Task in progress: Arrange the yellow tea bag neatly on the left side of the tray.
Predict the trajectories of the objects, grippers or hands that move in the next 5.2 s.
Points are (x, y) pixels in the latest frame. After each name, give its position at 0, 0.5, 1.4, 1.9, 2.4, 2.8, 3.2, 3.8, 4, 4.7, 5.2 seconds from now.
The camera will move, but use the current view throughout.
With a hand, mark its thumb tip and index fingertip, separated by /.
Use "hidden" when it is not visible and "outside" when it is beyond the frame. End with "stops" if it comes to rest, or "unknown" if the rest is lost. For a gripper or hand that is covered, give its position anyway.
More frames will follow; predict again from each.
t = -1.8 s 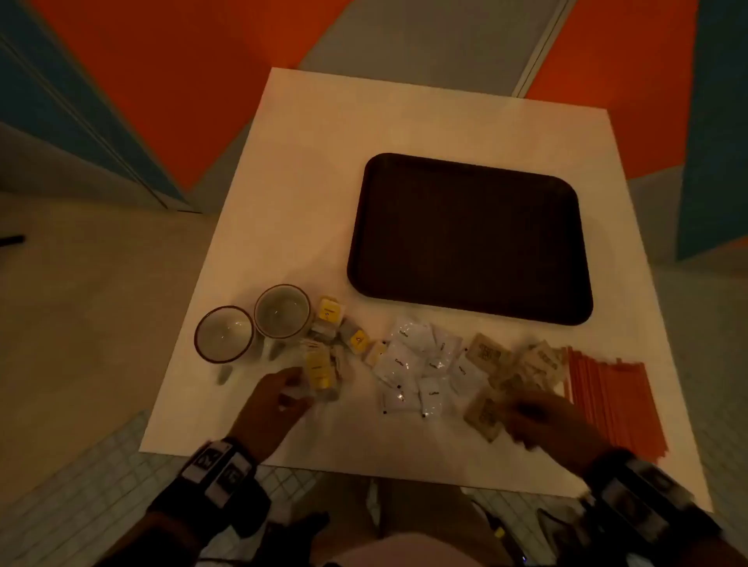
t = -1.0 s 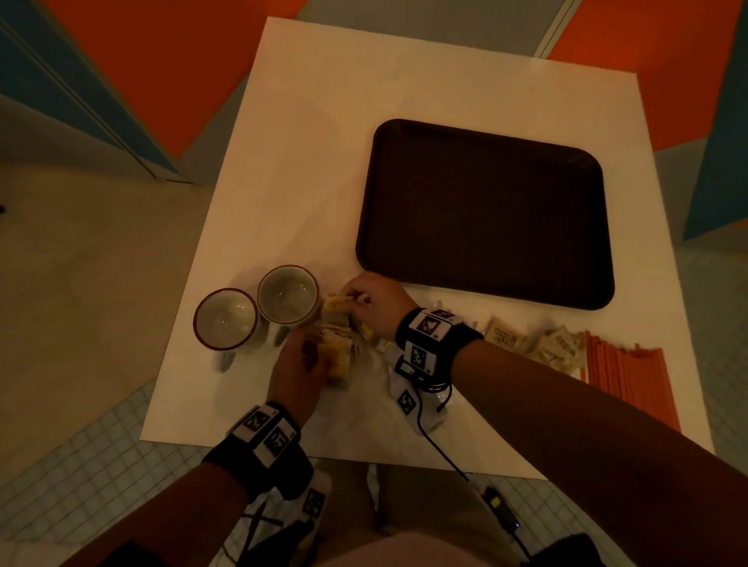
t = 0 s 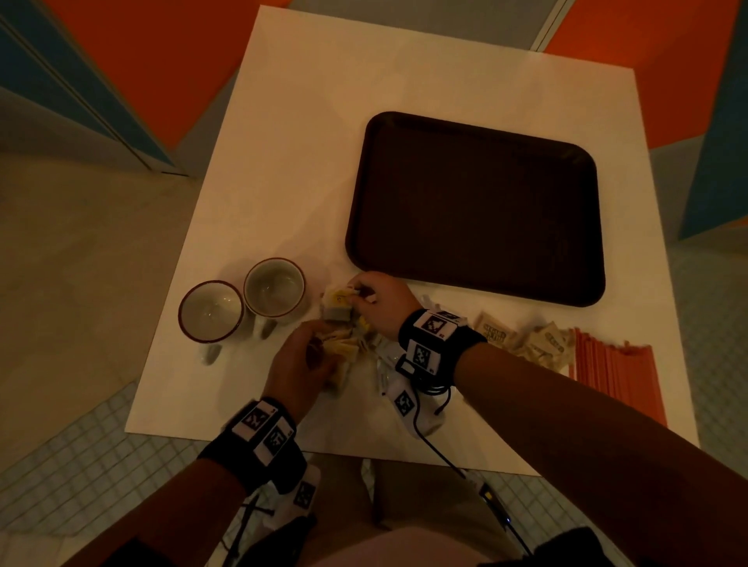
thick stack of yellow tea bags: (340, 355) (340, 371) (384, 205) (396, 141) (399, 127) (397, 128) stops
small stack of yellow tea bags: (339, 300) (346, 289) (467, 155) (436, 109) (407, 116) (407, 117) (410, 102) (409, 94) stops
left hand: (339, 357)/(337, 331) (333, 362)/(342, 350) (385, 186)/(391, 186) (398, 125)/(393, 131) (388, 125)/(391, 116) (385, 167)/(376, 130) (385, 152)/(380, 157) (379, 143)/(379, 131) (381, 133)/(379, 119) (383, 123)/(380, 98) (386, 121)/(386, 109)
right hand: (350, 294)/(346, 290) (355, 284)/(353, 277) (470, 174)/(471, 170) (437, 139)/(434, 140) (404, 155)/(401, 150) (406, 170)/(414, 162) (398, 162)/(402, 159) (409, 161)/(404, 148) (415, 155)/(403, 135) (427, 151)/(406, 133) (419, 144)/(403, 129)

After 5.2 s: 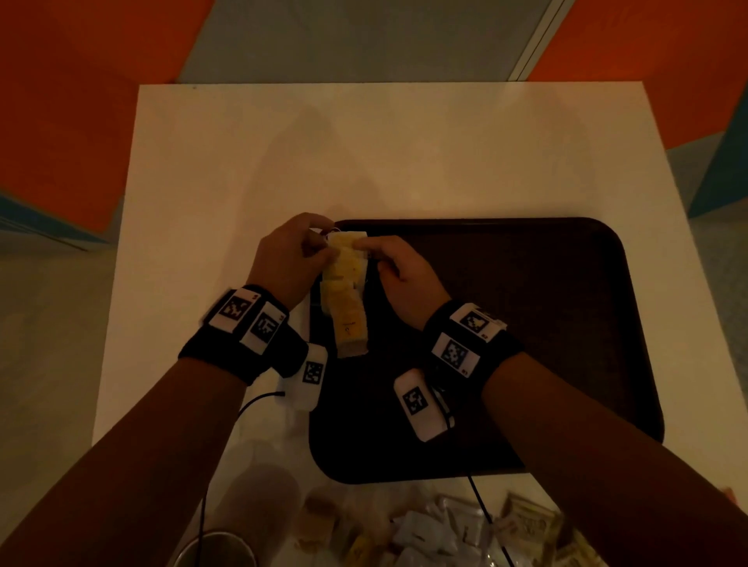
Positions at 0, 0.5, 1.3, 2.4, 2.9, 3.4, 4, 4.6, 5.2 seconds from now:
small stack of yellow tea bags: (348, 324) (348, 324) (348, 324) (348, 324) (348, 324) (344, 350) (337, 345) (338, 336) (338, 335)
left hand: (334, 245)/(332, 226) (334, 260)/(325, 227) (330, 248)/(324, 232) (323, 260)/(316, 246) (323, 290)/(319, 270) (317, 307)/(312, 294) (319, 337)/(314, 318) (319, 324)/(312, 308) (326, 490)/(334, 454)
right hand: (386, 264)/(361, 247) (387, 277)/(356, 261) (385, 270)/(361, 247) (378, 278)/(353, 239) (368, 286)/(363, 278) (360, 318)/(367, 302) (354, 349)/(363, 346) (362, 348)/(349, 338) (387, 489)/(369, 471)

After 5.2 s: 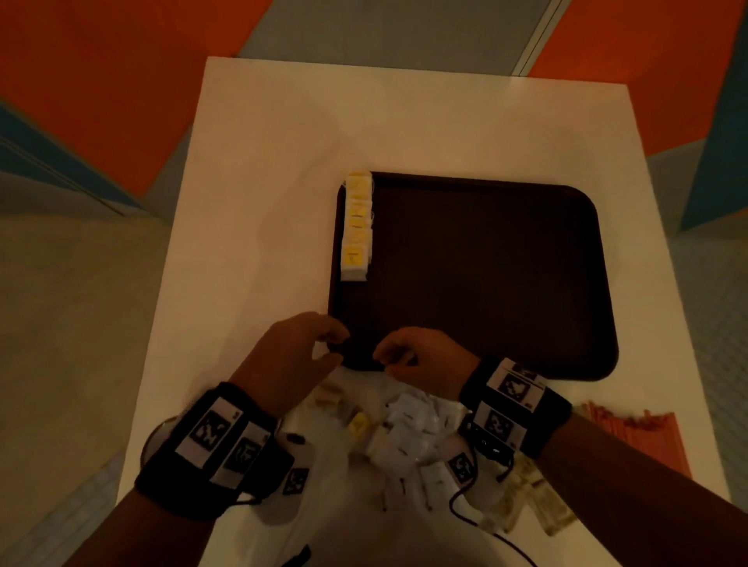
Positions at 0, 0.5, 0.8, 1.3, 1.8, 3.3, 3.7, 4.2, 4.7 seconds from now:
yellow tea bag: (327, 397) (317, 391) (310, 387) (314, 404) hidden (308, 454) (316, 446) (333, 411) (370, 371)
pair of yellow tea bags: (359, 423) (359, 420) (347, 409) (367, 426) (346, 453) (349, 441) (363, 418) (387, 380) (412, 344)
left hand: (340, 353)/(348, 330) (322, 379)/(324, 371) (305, 384)/(308, 372) (287, 405)/(308, 410) (324, 407)/(340, 409) (300, 443)/(308, 439) (308, 437)/(317, 425) (313, 405)/(332, 397) (366, 368)/(360, 372)
right hand: (386, 364)/(373, 353) (358, 436)/(339, 396) (350, 424)/(335, 400) (361, 403)/(349, 396) (341, 463)/(320, 423) (354, 439)/(339, 429) (367, 437)/(359, 424) (388, 389)/(397, 379) (408, 362)/(416, 357)

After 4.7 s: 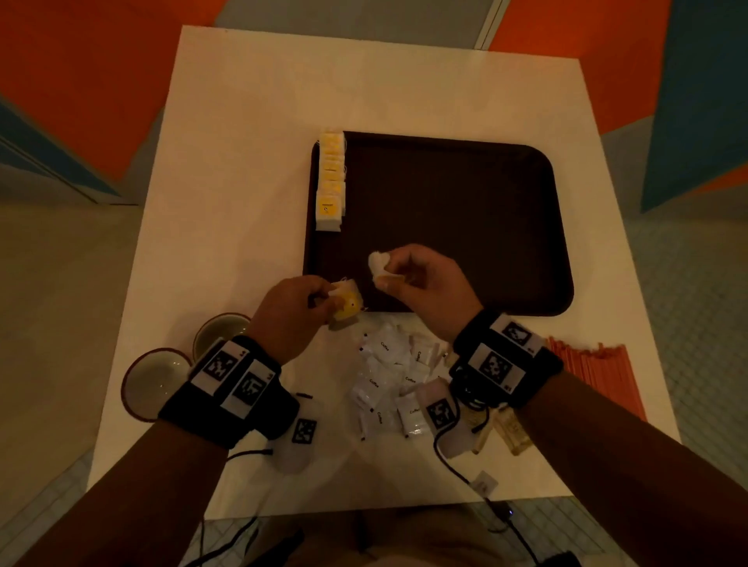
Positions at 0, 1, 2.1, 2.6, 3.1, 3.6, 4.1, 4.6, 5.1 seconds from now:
yellow tea bag: (344, 303) (335, 264) (334, 226) (331, 224) stops
pair of yellow tea bags: (381, 268) (377, 270) (334, 251) (336, 242) (335, 236) (332, 262) stops
left hand: (340, 296)/(334, 302) (331, 261)/(336, 254) (315, 244)/(328, 239) (330, 255)/(333, 242) (327, 246)/(330, 241) (322, 243)/(320, 245) (323, 249)/(312, 243) (319, 245)/(315, 236) (313, 251)/(314, 244)
right hand: (377, 282)/(383, 273) (391, 263)/(383, 257) (342, 244)/(344, 235) (347, 239)/(348, 229) (354, 229)/(356, 221) (336, 251)/(329, 242) (338, 268)/(336, 255) (346, 251)/(335, 238) (342, 273)/(339, 268)

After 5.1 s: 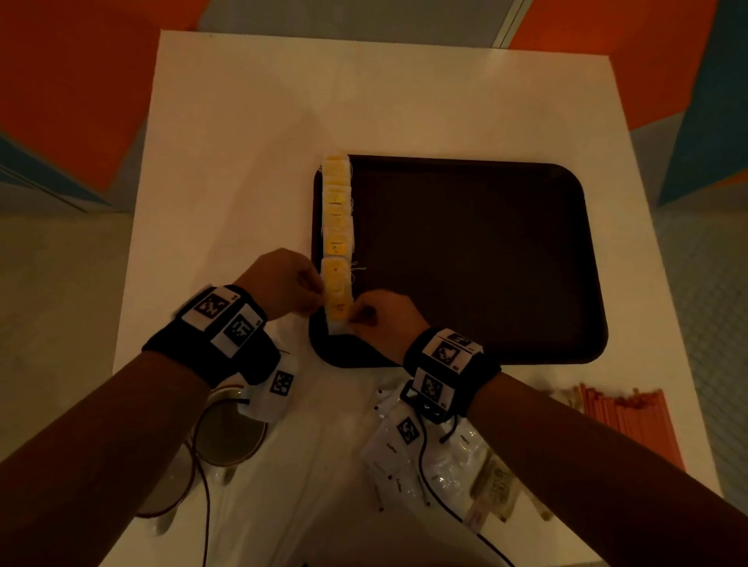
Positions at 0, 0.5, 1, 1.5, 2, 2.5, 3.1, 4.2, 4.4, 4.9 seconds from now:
left hand: (320, 302)/(320, 293) (317, 287)/(318, 279) (322, 272)/(324, 265) (311, 255)/(316, 252) (325, 257)/(318, 255) (318, 238)/(312, 239) (322, 280)/(313, 291) (312, 251)/(317, 243) (313, 271)/(314, 269) (321, 288)/(320, 284)
right hand: (352, 324)/(349, 316) (362, 307)/(347, 282) (360, 303)/(344, 271) (371, 288)/(347, 265) (370, 295)/(346, 273) (371, 295)/(344, 275) (376, 312)/(352, 310) (358, 272)/(344, 235) (371, 283)/(362, 251) (368, 298)/(352, 269)

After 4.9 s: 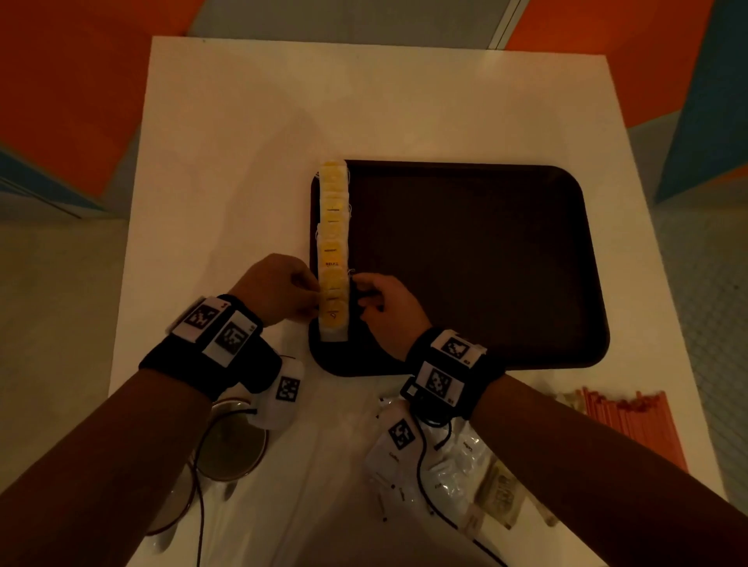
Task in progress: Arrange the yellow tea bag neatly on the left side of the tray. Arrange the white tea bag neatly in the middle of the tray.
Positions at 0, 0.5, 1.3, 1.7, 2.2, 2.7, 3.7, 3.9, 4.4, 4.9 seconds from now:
white tea bag packet: hidden hidden (390, 441) (367, 440) (401, 439) (421, 447) (392, 443) (397, 454) (396, 445) (375, 434)
white tea bag packet: hidden hidden (410, 403) (429, 389) (434, 454) (461, 424) (412, 459) (414, 466) (416, 454) (426, 434)
left hand: (320, 296)/(319, 293) (322, 297)/(321, 294) (396, 457)/(383, 421) (371, 430)/(367, 437) (394, 392)/(444, 412) (398, 395)/(456, 415) (395, 413)/(436, 417) (397, 405)/(436, 417) (409, 425)/(437, 438) (411, 429)/(417, 406)
right hand: (368, 306)/(352, 276) (378, 312)/(361, 286) (401, 414)/(407, 369) (441, 388)/(433, 367) (447, 428)/(430, 422) (484, 400)/(478, 396) (423, 441)/(415, 437) (413, 445)/(407, 444) (440, 452)/(439, 452) (454, 428)/(447, 430)

